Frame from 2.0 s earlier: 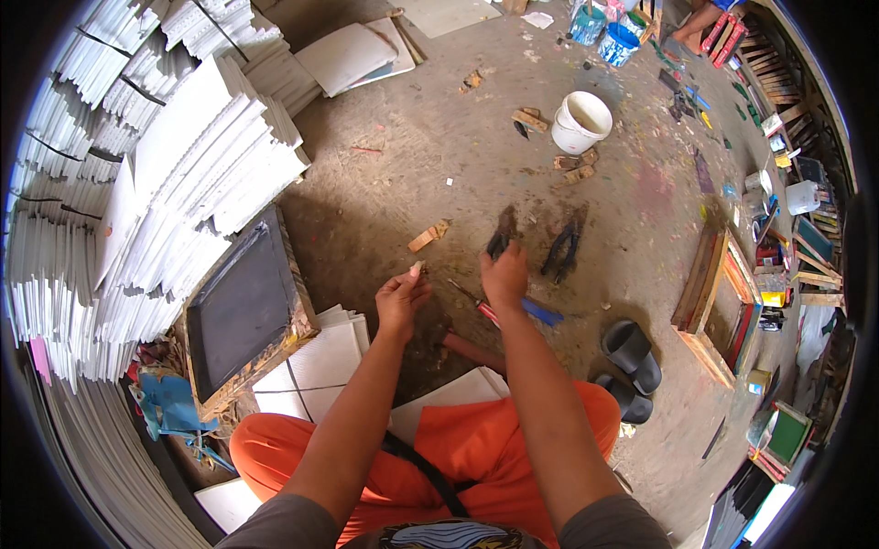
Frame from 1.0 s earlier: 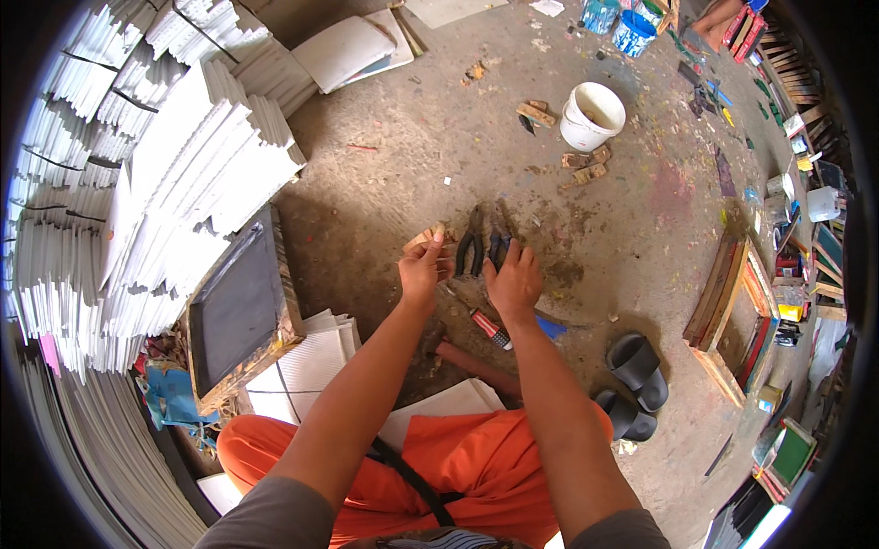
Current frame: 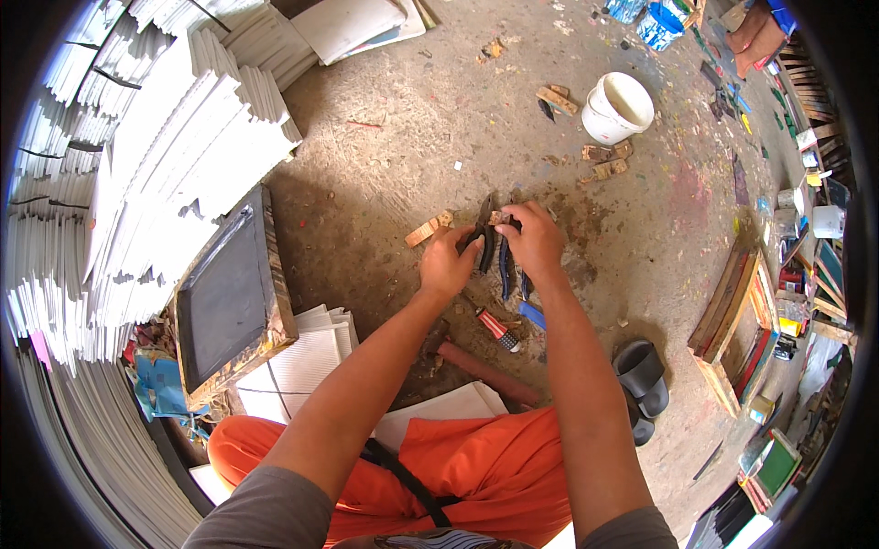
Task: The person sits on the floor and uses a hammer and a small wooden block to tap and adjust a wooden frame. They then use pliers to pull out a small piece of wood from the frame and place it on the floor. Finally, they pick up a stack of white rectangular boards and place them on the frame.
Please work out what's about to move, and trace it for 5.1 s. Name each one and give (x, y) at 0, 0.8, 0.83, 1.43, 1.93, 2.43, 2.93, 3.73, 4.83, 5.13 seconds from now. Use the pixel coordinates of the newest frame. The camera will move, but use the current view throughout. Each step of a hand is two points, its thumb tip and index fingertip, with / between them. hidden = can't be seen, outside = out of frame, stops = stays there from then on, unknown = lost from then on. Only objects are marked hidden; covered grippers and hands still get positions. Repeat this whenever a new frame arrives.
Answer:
hammer with reddish handle: (481, 369) (440, 359) (443, 358) (549, 299) (552, 261) (540, 273) (540, 271) (521, 230) (514, 230) (514, 226)
left hand: (479, 241)/(469, 229) (441, 252)/(432, 245) (441, 252)/(431, 245) (492, 232)/(486, 198) (501, 232)/(502, 204) (498, 230)/(499, 208) (493, 229)/(495, 208) stops
right hand: (502, 229)/(507, 212) (452, 340)/(464, 324) (450, 353)/(463, 339) (537, 263)/(542, 248) (543, 242)/(553, 225) (522, 260)/(530, 240) (523, 261)/(525, 243) (524, 237)/(530, 221) stops

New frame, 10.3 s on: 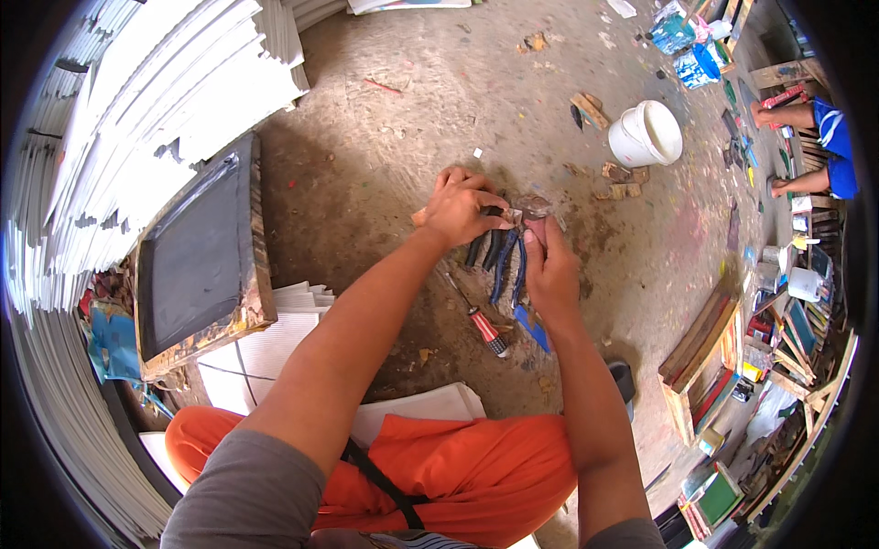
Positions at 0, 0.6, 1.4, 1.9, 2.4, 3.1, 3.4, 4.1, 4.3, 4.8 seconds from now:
blue-handled pliers: (511, 254) (511, 254) (511, 254) (511, 254) (511, 254) (511, 254) (511, 254) (511, 254) (511, 254) (503, 238)
hammer with reddish handle: (536, 228) (542, 231) (533, 225) (526, 228) (543, 230) (532, 242) (539, 240) (555, 241) (563, 248) (574, 292)
small wooden block: (510, 217) (512, 217) (513, 216) (511, 217) (514, 217) (510, 218) (511, 219) (511, 218) (513, 216) (468, 214)
right hand: (526, 235)/(537, 215) (539, 240)/(548, 222) (531, 234)/(539, 215) (527, 235)/(535, 216) (536, 236)/(549, 216) (535, 250)/(537, 235) (539, 246)/(543, 232) (549, 247)/(562, 228) (557, 259)/(576, 239) (494, 239)/(516, 240)

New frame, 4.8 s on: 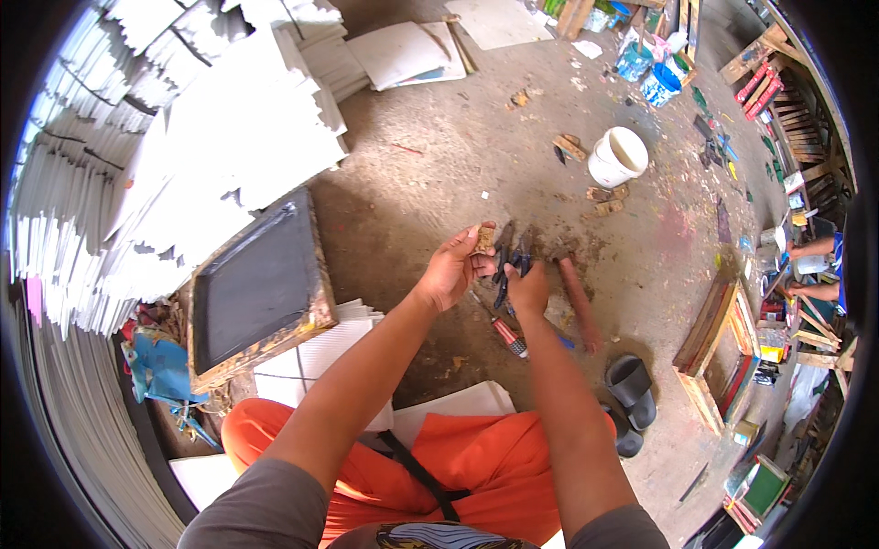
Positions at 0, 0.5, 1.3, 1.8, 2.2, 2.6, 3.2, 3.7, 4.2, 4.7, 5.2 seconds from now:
blue-handled pliers: (516, 264) (487, 304) (418, 417) (454, 391) (449, 393) (439, 398) (442, 402) (440, 411) (440, 419) (442, 411) (440, 419)
small wooden block: (485, 240) (427, 281) (413, 363) (394, 319) (412, 324) (425, 337) (435, 354) (438, 358) (440, 365) (435, 364) (429, 367)
left hand: (472, 228)/(492, 226) (406, 269)/(438, 265) (413, 348)/(448, 349) (379, 307)/(402, 297) (394, 311)/(419, 309) (413, 320)/(440, 327) (427, 341)/(449, 348) (429, 349)/(453, 355) (429, 351)/(450, 357) (434, 339)/(450, 366) (434, 342)/(445, 374)
right hand: (509, 267)/(528, 267) (499, 310)/(487, 305) (451, 417)/(417, 400) (474, 381)/(436, 350) (442, 394)/(444, 376) (447, 392)/(438, 394) (436, 397)/(419, 392) (455, 400)/(421, 397) (460, 404)/(417, 405) (434, 403)/(416, 387) (422, 431)/(421, 421)

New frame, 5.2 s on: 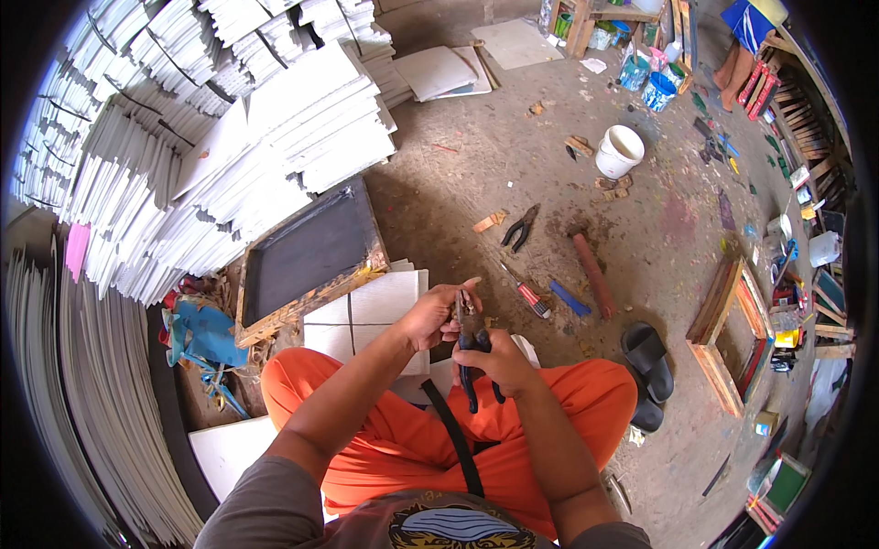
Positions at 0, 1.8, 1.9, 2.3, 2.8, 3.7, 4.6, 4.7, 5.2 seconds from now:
blue-handled pliers: (474, 342) (478, 343) (479, 343) (475, 347) (485, 359) (489, 367) stops
small wooden block: (464, 303) (461, 321) (461, 321) (459, 330) (460, 340) (462, 330) (463, 325) (458, 326) (453, 333)
left hand: (469, 280)/(477, 310) (475, 296)/(474, 330) (476, 296)/(475, 330) (479, 307)/(468, 335) (481, 324)/(472, 341) (437, 268)/(475, 331) (455, 291)/(481, 324) (455, 289)/(475, 328) (457, 293)/(459, 326)
right hand: (457, 356)/(456, 351) (463, 360)/(470, 341) (464, 359)/(471, 339) (465, 370)/(468, 346) (474, 379)/(479, 368) (480, 368)/(475, 375) (484, 364)/(462, 369) (483, 370)/(465, 372) (468, 379)/(473, 378)

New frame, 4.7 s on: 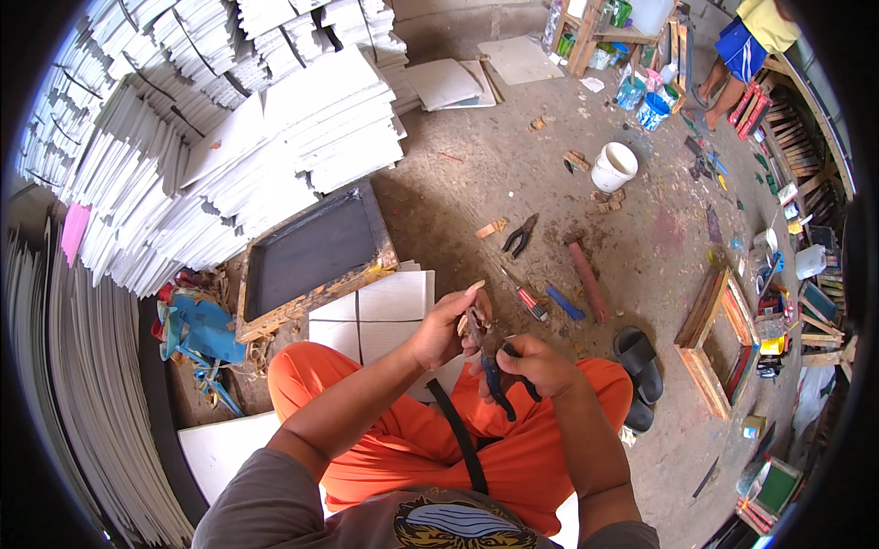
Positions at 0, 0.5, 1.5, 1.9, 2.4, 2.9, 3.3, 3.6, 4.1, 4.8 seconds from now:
blue-handled pliers: (496, 354) (492, 359) (485, 363) (486, 360) (495, 361) (494, 362) (497, 364) (499, 366) (509, 356) (600, 352)
small wooden block: (471, 320) (463, 328) (472, 326) (459, 307) (465, 313) (468, 317) (470, 318) (470, 326) (464, 310) (457, 290)
left hand: (470, 285)/(486, 322) (468, 290)/(469, 322) (473, 282)/(483, 326) (451, 263)/(472, 305) (461, 278)/(474, 311) (463, 280)/(474, 315) (465, 279)/(478, 316) (486, 295)/(477, 325) (478, 291)/(467, 320) (452, 249)/(456, 293)
right hand: (494, 361)/(474, 365) (478, 372)/(481, 372) (483, 368)/(463, 372) (484, 369)/(483, 376) (490, 370)/(493, 380) (490, 374)/(501, 382) (489, 377)/(496, 387) (486, 389)/(499, 389) (503, 379)/(518, 372) (587, 354)/(597, 352)

